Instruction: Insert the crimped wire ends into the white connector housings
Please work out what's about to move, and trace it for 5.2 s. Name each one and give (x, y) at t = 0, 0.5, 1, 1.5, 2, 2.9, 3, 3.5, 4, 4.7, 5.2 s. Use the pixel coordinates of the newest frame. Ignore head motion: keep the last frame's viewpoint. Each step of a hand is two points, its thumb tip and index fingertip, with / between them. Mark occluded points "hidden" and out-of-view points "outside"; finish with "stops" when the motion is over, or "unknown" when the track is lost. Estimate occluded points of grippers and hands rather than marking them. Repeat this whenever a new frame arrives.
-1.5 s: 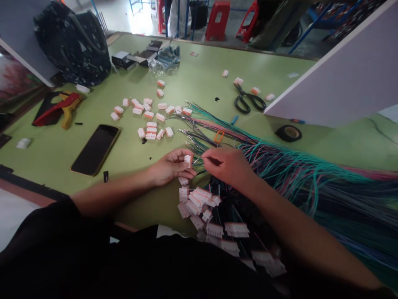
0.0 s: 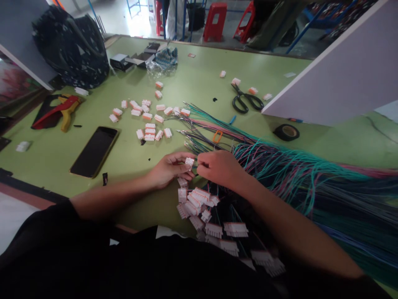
orange rubber band: (218, 136) (218, 136) (218, 136) (218, 136) (235, 125) (262, 107) (258, 104) stops
thin crimped wire: hidden hidden hidden hidden hidden hidden hidden (240, 126) (213, 116) (199, 160) (196, 162)
right hand: (202, 165)/(202, 170) (197, 164)/(196, 171) (198, 163)/(197, 167) (207, 152)/(205, 157) (218, 138)/(216, 139) (253, 122)/(250, 118) (242, 129)/(239, 130) (245, 128)/(243, 129) (217, 123)/(213, 119) (205, 160)/(201, 164) (203, 161)/(204, 168)

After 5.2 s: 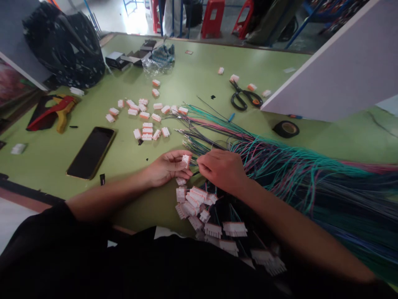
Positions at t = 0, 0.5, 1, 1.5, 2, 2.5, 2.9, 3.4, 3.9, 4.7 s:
thin gray crimped wire: hidden hidden hidden hidden hidden hidden (206, 118) (192, 116) (195, 142) (196, 160)
right hand: (202, 160)/(202, 167) (195, 165)/(193, 170) (232, 122)/(227, 126) (235, 119)/(230, 121) (226, 97)/(221, 100) (217, 115)/(215, 114) (211, 120)/(209, 121) (200, 117)/(200, 116) (198, 140)/(198, 141) (201, 158)/(203, 163)

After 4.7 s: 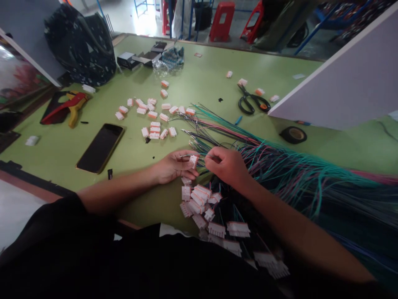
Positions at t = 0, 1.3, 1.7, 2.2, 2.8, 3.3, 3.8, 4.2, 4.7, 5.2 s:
white connector housing: (193, 161) (192, 162) (193, 160) (193, 161) (191, 162) (193, 163) (199, 150) (228, 127) (248, 135) (252, 136)
left hand: (196, 166)/(199, 156) (197, 166)/(199, 159) (195, 165)/(197, 155) (196, 166)/(196, 156) (197, 166)/(197, 158) (197, 168)/(198, 158) (202, 156)/(204, 146) (224, 130)/(225, 125) (247, 147)/(248, 157) (241, 150)/(240, 147)
right hand: (208, 159)/(210, 164) (197, 157)/(188, 157) (208, 155)/(208, 158) (205, 157)/(202, 161) (201, 158)/(200, 162) (202, 158)/(199, 162) (208, 156)/(205, 164) (221, 149)/(219, 162) (251, 139)/(247, 135) (249, 129)/(250, 134)

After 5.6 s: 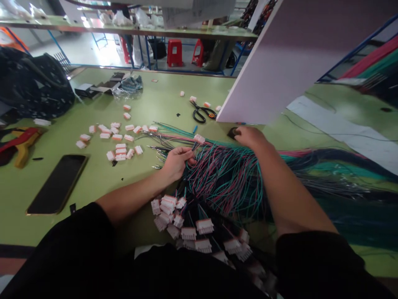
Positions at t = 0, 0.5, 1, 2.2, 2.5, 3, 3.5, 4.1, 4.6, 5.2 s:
white connector housing: (199, 139) (196, 136) (197, 137) (200, 143) (209, 138) (195, 141) (186, 135) (183, 139) (178, 138) (184, 138)
black tape roll: (234, 133) (198, 154) (195, 152) (181, 143) (208, 160) (189, 148) (196, 147) (181, 166) (189, 154) (188, 154)
left hand: (194, 152)/(191, 150) (192, 150)/(188, 149) (191, 154)/(189, 149) (201, 153)/(193, 150) (198, 158)/(197, 154) (196, 152)/(194, 147) (192, 146)/(189, 149) (188, 151)/(180, 151) (189, 150)/(184, 152) (184, 146)/(182, 149)
right hand: (236, 133)/(233, 132) (202, 154)/(201, 159) (198, 156)/(200, 158) (194, 154)/(189, 151) (197, 141)/(199, 144) (199, 149)/(191, 141) (191, 150)/(183, 147) (193, 158)/(181, 151) (189, 155)/(182, 151) (184, 153)/(184, 153)

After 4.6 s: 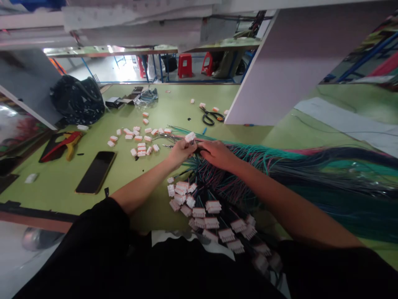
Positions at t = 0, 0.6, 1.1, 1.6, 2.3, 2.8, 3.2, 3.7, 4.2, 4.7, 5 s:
white connector housing: (190, 137) (196, 138) (188, 136) (192, 177) (218, 196) (204, 184) stops
white connector housing: hidden hidden hidden hidden hidden hidden (153, 156) (173, 157) (175, 158) stops
black tape roll: (200, 149) (199, 151) (209, 134) (226, 126) (219, 129) stops
thin green crimped wire: hidden hidden hidden hidden hidden hidden (176, 156) (180, 158) (181, 161) stops
left hand: (200, 146)/(195, 148) (195, 144)/(193, 148) (194, 149)/(194, 144) (193, 178)/(201, 171) (214, 213)/(213, 185) unknown
right hand: (200, 151)/(194, 149) (195, 150)/(195, 151) (207, 136)/(205, 135) (225, 125)/(226, 125) (184, 166)/(184, 167) (183, 164)/(181, 166) (181, 159)/(178, 157) (183, 158)/(183, 162) (186, 163)/(186, 167) (184, 162)/(184, 166) (182, 162)/(184, 167)

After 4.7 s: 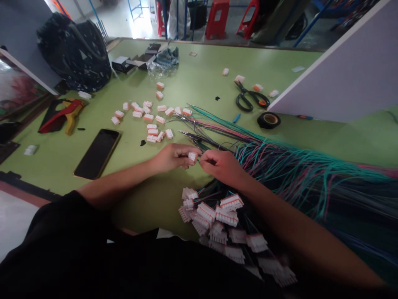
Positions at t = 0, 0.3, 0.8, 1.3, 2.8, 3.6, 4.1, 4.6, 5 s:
thin dark crimped wire: hidden hidden hidden hidden (211, 151) (203, 147) (205, 158) stops
left hand: (197, 162)/(200, 157) (199, 163)/(201, 159) (196, 162)/(201, 157) (189, 167)/(192, 162) (191, 167)/(196, 162) (199, 158)/(201, 151) (198, 159)/(195, 136) (203, 163)/(196, 153) (201, 162)/(195, 153)
right hand: (204, 162)/(203, 167) (201, 161)/(202, 167) (201, 160)/(199, 165) (211, 158)/(211, 158) (217, 155)/(216, 156) (211, 150)/(203, 151) (209, 158)/(208, 162) (205, 160)/(204, 164) (209, 160)/(207, 163)

